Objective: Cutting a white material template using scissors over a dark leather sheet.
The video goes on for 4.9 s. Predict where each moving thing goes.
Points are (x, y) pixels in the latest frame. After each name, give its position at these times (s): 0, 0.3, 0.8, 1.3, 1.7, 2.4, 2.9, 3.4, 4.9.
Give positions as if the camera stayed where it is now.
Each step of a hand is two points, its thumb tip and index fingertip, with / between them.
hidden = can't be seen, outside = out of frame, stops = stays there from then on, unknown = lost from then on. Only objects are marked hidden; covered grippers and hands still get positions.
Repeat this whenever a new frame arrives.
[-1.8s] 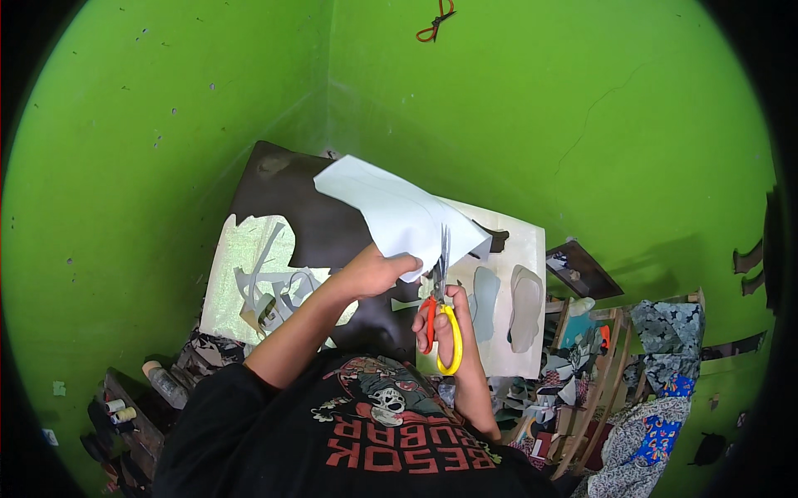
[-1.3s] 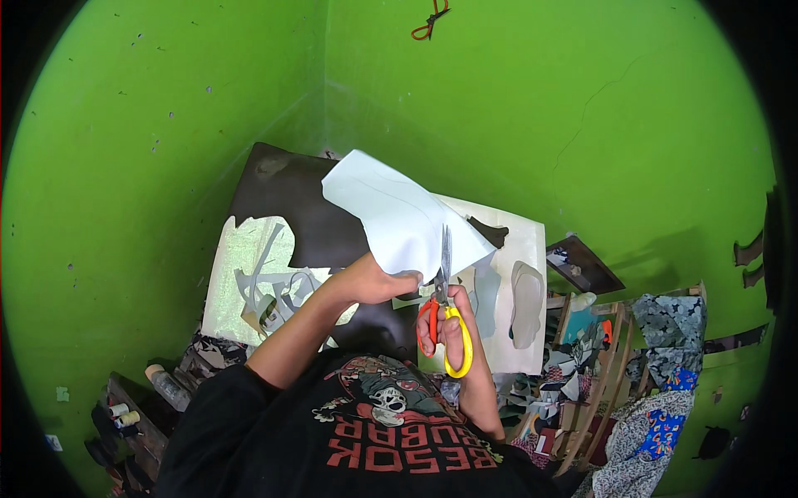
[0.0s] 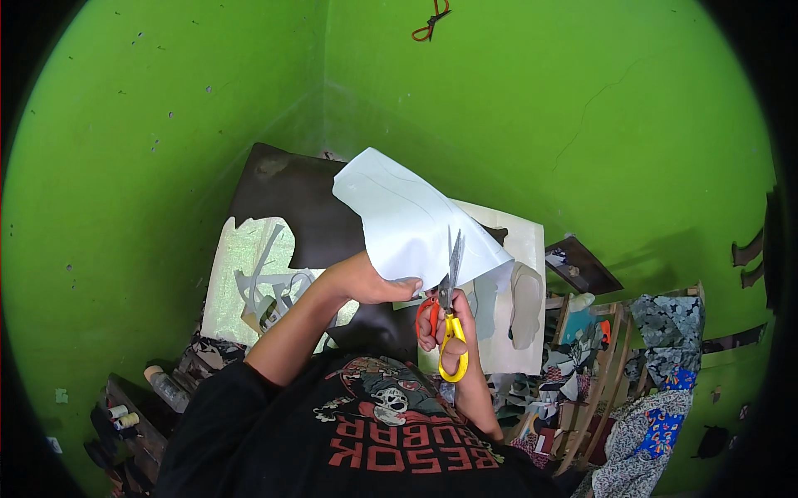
left hand: (415, 286)/(427, 265) (408, 287)/(421, 267) (404, 287)/(419, 267) (403, 287)/(417, 265) (406, 289)/(422, 272) (407, 292)/(424, 275) (409, 233)/(418, 217) (410, 260)/(421, 238) (409, 280)/(423, 248)
right hand: (430, 331)/(433, 298) (431, 337)/(433, 298) (429, 341)/(434, 299) (434, 344)/(429, 301) (427, 342)/(427, 297) (430, 325)/(427, 300) (428, 333)/(432, 294) (434, 334)/(432, 296) (444, 323)/(438, 306)

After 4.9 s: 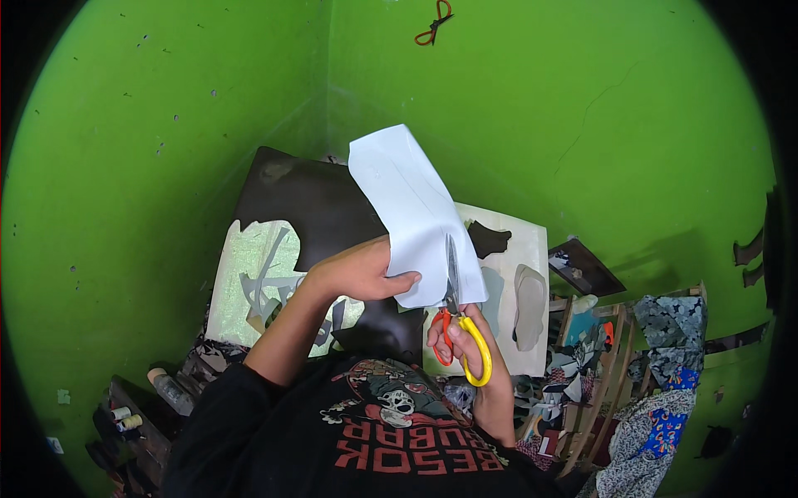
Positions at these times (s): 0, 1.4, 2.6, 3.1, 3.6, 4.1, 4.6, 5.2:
scissors with yellow and orange handles: (455, 312) (471, 305) (461, 323) (461, 314) (459, 314) (457, 314) stops
left hand: (415, 282)/(429, 250) (419, 264)/(428, 229) (405, 246)/(410, 211) (425, 262)/(426, 233) (423, 273)/(430, 256) (420, 273)/(427, 254) (419, 269)/(426, 253) (401, 233)/(415, 226)
right hand: (450, 325)/(444, 307) (449, 326)/(460, 292) (458, 341)/(456, 328) (451, 335)/(451, 309) (454, 334)/(449, 307) (444, 335)/(445, 302) (443, 339)/(443, 305) (447, 342)/(445, 306)

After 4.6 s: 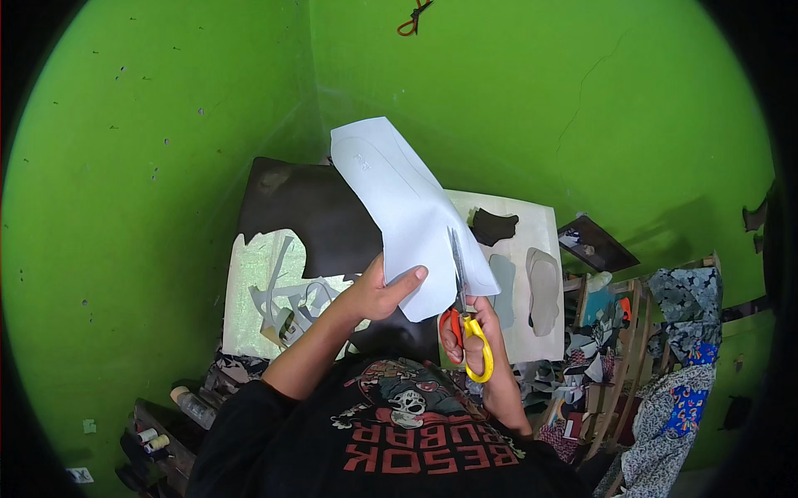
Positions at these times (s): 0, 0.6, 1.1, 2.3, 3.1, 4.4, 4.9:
white sheet with insole outline: (408, 217) (413, 225) (424, 219) (430, 224) (413, 225) stops
left hand: (422, 270)/(429, 252) (400, 235)/(414, 225) (425, 258)/(428, 221) (420, 282)/(426, 227) (428, 260)/(430, 249) (439, 279)/(435, 248) (438, 279)/(433, 244)
right hand: (454, 338)/(452, 302) (458, 340)/(454, 303) (466, 334)/(444, 305) (456, 329)/(449, 306) (466, 335)/(444, 311) (466, 347)/(443, 320) (445, 342)/(443, 321)

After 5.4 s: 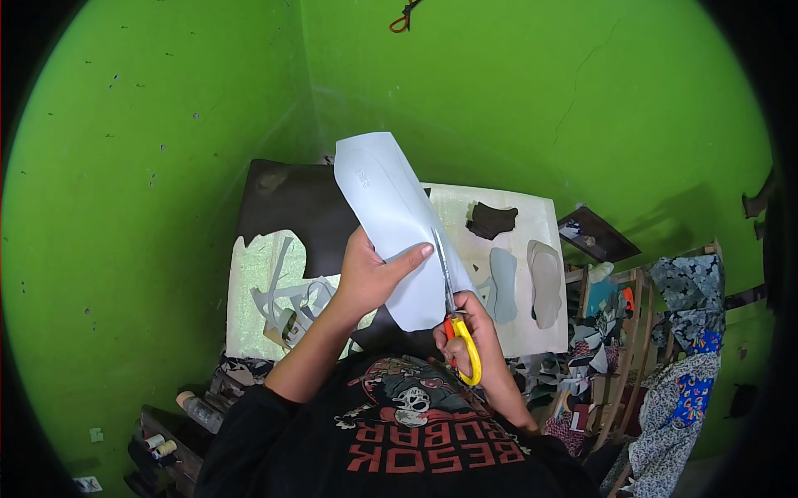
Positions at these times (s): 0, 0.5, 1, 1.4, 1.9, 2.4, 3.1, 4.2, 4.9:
white sheet with insole outline: (398, 228) (406, 235) (403, 243) (404, 245) (402, 247) (402, 251) (403, 254) (408, 257) (410, 260)
left hand: (431, 257)/(418, 228) (432, 270)/(420, 223) (425, 239)/(411, 213) (418, 250)/(401, 205) (413, 258)/(403, 210) (416, 263)/(408, 214) (421, 271)/(415, 214) (427, 277)/(424, 224) (429, 285)/(427, 229)
right hand: (442, 334)/(446, 309) (448, 334)/(441, 310) (443, 330)/(435, 311) (451, 336)/(434, 316) (458, 338)/(434, 320) (449, 342)/(432, 323) (452, 356)/(432, 322) (444, 349)/(430, 314) (460, 351)/(430, 317)

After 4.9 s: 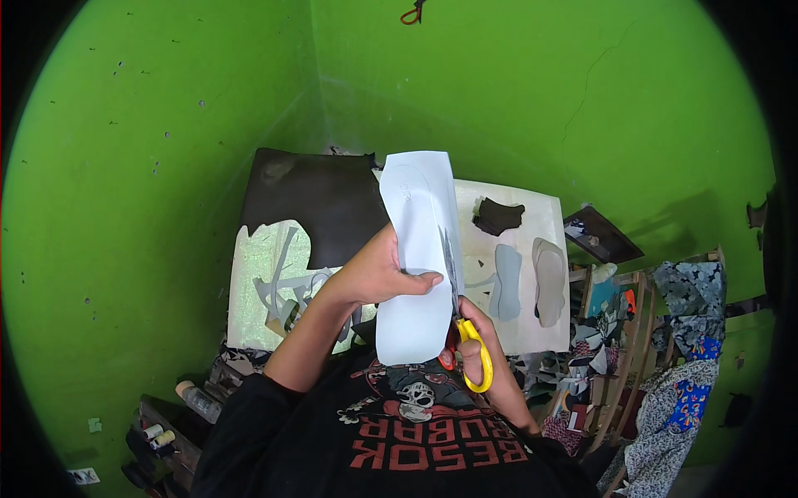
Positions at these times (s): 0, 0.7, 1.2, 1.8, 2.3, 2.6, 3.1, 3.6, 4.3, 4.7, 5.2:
scissors with yellow and orange handles: (458, 312) (460, 309) (459, 309) (461, 308) (460, 305) (460, 302) (463, 303) (463, 304) (470, 303) (470, 303) (475, 299)
white sheet with insole outline: (419, 255) (425, 251) (423, 258) (426, 261) (428, 256) (425, 256) (433, 265) (433, 266) (440, 278) (439, 280) (445, 282)
left hand: (438, 281)/(437, 224) (430, 229)/(406, 185) (428, 231)/(405, 187) (434, 240)/(405, 187) (441, 248)/(405, 180) (441, 249)/(406, 182) (448, 267)/(422, 189) (450, 269)/(423, 189) (455, 284)/(437, 210) (455, 286)/(438, 211) (460, 295)/(446, 214)
right hand: (469, 349)/(438, 313) (445, 333)/(445, 316) (470, 341)/(442, 319) (473, 341)/(442, 309) (467, 332)/(442, 307) (471, 333)/(440, 306) (484, 338)/(444, 293) (478, 341)/(443, 300) (491, 342)/(449, 290) (486, 348)/(449, 296) (495, 340)/(455, 287)

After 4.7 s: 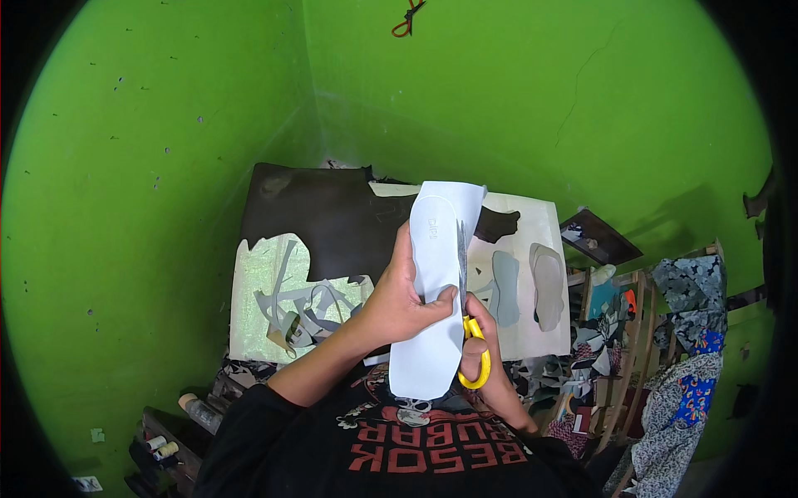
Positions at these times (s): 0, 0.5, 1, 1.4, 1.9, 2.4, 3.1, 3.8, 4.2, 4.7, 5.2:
left hand: (450, 292)/(431, 219) (455, 301)/(438, 223) (459, 292)/(441, 225) (426, 231)/(425, 242) (429, 237)/(423, 247) (440, 248)/(441, 245) (445, 253)/(446, 251) (448, 255)/(451, 254) (439, 243)/(433, 250) (449, 250)/(451, 250) (449, 252)/(452, 250)
right hand: (481, 350)/(445, 302) (489, 342)/(451, 294) (469, 338)/(454, 298) (450, 346)/(439, 305) (469, 341)/(438, 303) (466, 340)/(438, 304) (465, 335)/(442, 300) (460, 330)/(446, 296) (465, 330)/(444, 294) (479, 328)/(443, 287) (480, 329)/(443, 289)

